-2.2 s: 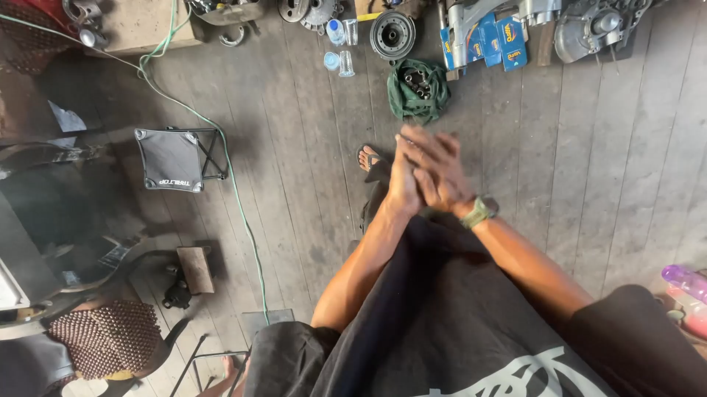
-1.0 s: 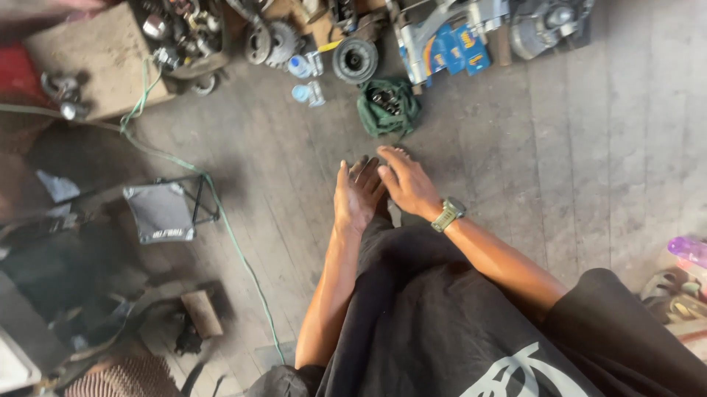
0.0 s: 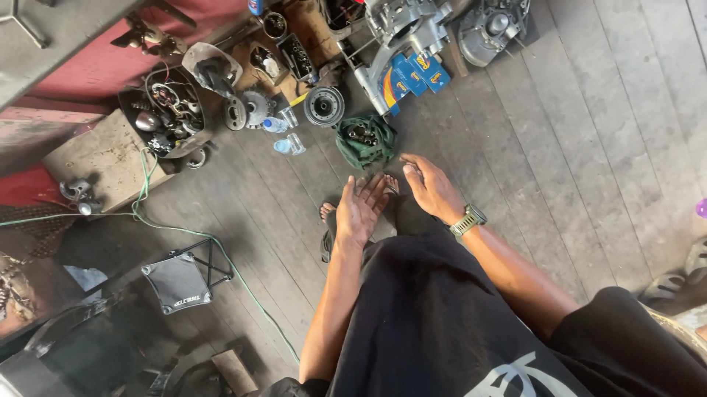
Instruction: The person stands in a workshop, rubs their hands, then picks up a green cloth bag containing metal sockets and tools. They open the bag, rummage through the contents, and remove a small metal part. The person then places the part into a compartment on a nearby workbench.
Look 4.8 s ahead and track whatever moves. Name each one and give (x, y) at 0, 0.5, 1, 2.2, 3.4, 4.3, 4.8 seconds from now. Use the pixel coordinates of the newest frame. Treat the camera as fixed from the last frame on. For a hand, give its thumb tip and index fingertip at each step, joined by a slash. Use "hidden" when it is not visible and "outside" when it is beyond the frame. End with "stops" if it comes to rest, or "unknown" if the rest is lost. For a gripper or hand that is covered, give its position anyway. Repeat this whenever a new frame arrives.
left hand: (350, 178)/(371, 176) (301, 174)/(315, 175) (295, 173)/(307, 171) (267, 173)/(292, 159) (265, 168)/(285, 161) (264, 167)/(288, 161) (220, 200)/(239, 187)
right hand: (406, 166)/(403, 157) (338, 153)/(336, 148) (317, 157)/(314, 155) (303, 172)/(299, 158) (291, 181)/(283, 172) (291, 181)/(284, 173) (226, 182)/(222, 175)

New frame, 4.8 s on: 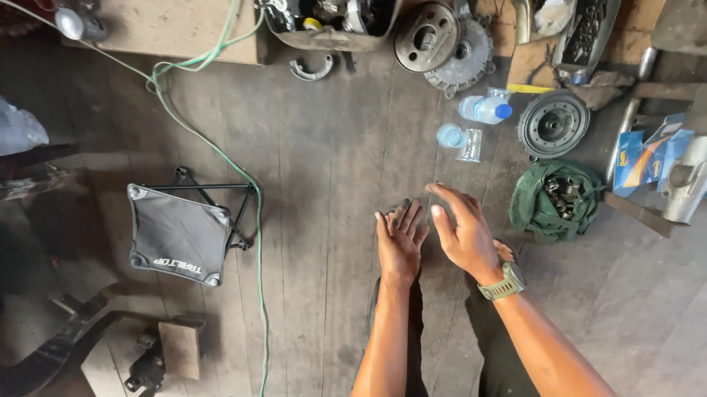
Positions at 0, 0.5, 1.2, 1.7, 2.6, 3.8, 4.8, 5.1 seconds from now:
left hand: (376, 211)/(407, 200) (356, 206)/(394, 197) (392, 237)/(448, 218) (439, 244)/(482, 232) (667, 317)/(672, 316) outside outside outside
right hand: (434, 207)/(428, 186) (404, 229)/(394, 208) (460, 245)/(458, 209) (481, 269)/(476, 229) outside/(694, 329) outside unknown

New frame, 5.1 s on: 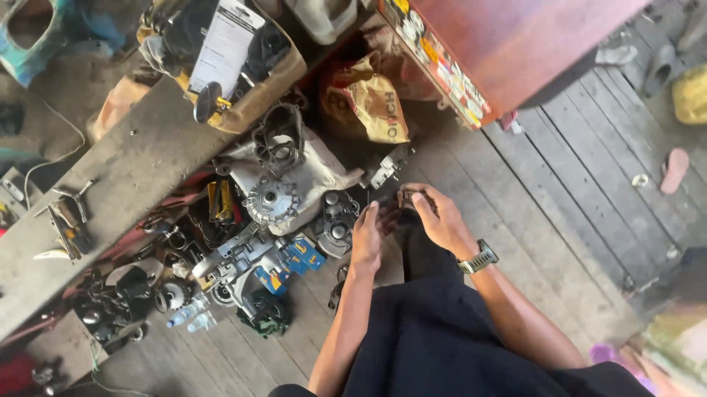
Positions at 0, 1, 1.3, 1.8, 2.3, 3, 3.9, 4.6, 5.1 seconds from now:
left hand: (375, 202)/(383, 200) (372, 167)/(383, 168) (348, 184)/(358, 183) (282, 248)/(294, 242) (253, 305)/(266, 294) (273, 322)/(285, 314) (333, 352)/(366, 334) outside/(292, 373) (251, 383)/(273, 370)
right hand: (414, 192)/(406, 186) (407, 136)/(395, 135) (380, 165)/(369, 162) (297, 243)/(292, 236) (261, 307)/(257, 297) (285, 339)/(281, 330) (353, 357)/(336, 347) (292, 377)/(292, 355) outside/(256, 383)

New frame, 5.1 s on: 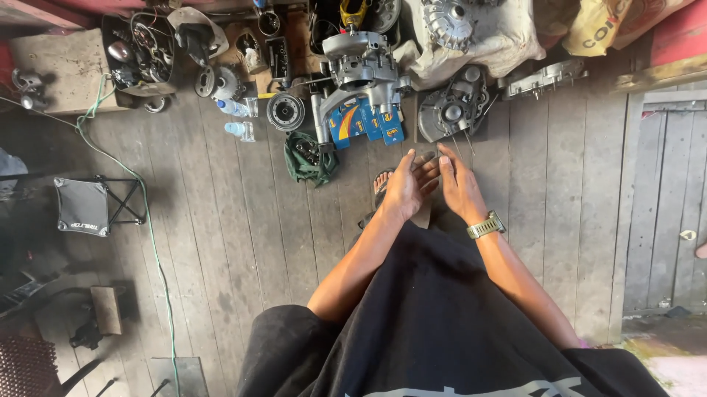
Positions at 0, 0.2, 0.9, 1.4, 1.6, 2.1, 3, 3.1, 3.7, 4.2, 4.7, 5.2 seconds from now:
left hand: (412, 151)/(431, 155) (405, 153)/(424, 156) (388, 165)/(407, 166) (355, 201)/(369, 201) (329, 193)/(341, 194) (260, 132)/(268, 134) (264, 100)/(271, 104) (264, 99)/(271, 102) (251, 104)/(258, 105) (256, 105)/(265, 102) (271, 115)/(270, 101) (276, 117)/(274, 101)
right hand: (443, 158)/(438, 145) (437, 157)/(430, 146) (419, 177)/(410, 169) (390, 199)/(382, 192) (354, 196)/(349, 190) (264, 128)/(263, 120) (264, 120)/(259, 109) (265, 121)/(258, 110) (258, 121)/(249, 109) (267, 125)/(258, 109) (276, 130)/(266, 114) (284, 131)/(277, 116)

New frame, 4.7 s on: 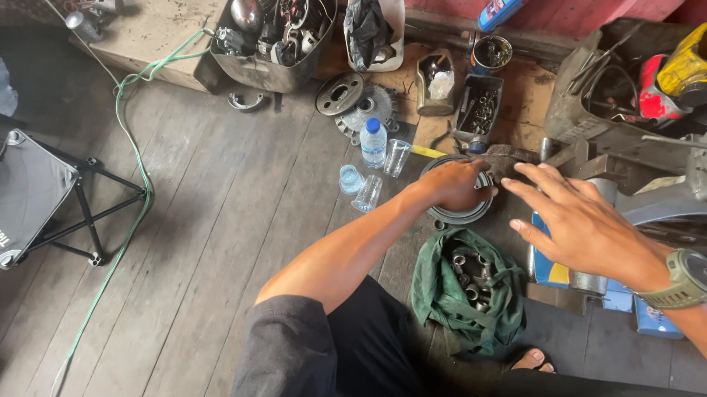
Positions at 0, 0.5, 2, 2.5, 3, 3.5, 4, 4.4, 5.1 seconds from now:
left hand: (500, 190)/(489, 163) (504, 196)/(493, 167) (515, 223)/(507, 196) (509, 252)/(503, 233) (494, 236)/(493, 213) (411, 302)/(450, 292) (403, 331)/(420, 320) (406, 324)/(419, 318) (449, 301)/(435, 292)
right hand: (517, 227)/(506, 182) (515, 235)/(508, 197) (551, 237)/(545, 196) (652, 198)/(655, 158) unknown

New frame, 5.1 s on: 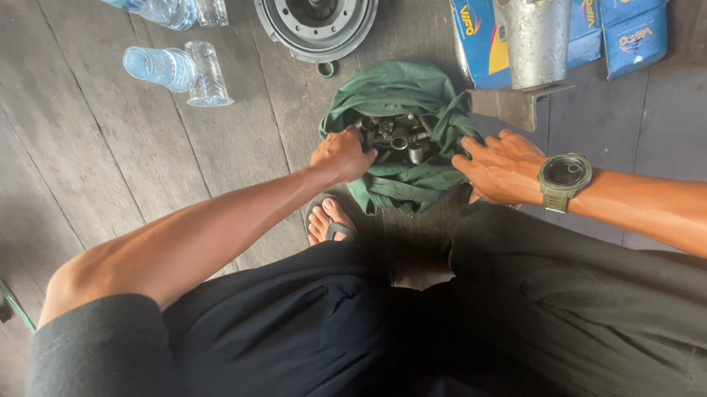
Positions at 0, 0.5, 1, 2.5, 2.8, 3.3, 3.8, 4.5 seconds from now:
green cloth bag of metal sockets: (398, 136) (400, 137) (402, 136) (402, 144) (402, 147) (391, 140) (405, 123) (400, 162)
left hand: (378, 158)/(362, 152) (377, 149)/(362, 150) (377, 123)/(380, 115) (388, 124)/(386, 130) (390, 119)/(389, 118) (352, 121)/(359, 80) (376, 112)/(373, 71) (339, 230)/(359, 155)
right hand: (478, 183)/(463, 159) (474, 184)/(458, 158) (467, 183)/(446, 156) (443, 166)/(452, 163) (444, 171)/(449, 163) (462, 174)/(469, 171) (477, 159)/(491, 151) (498, 202)/(520, 194)

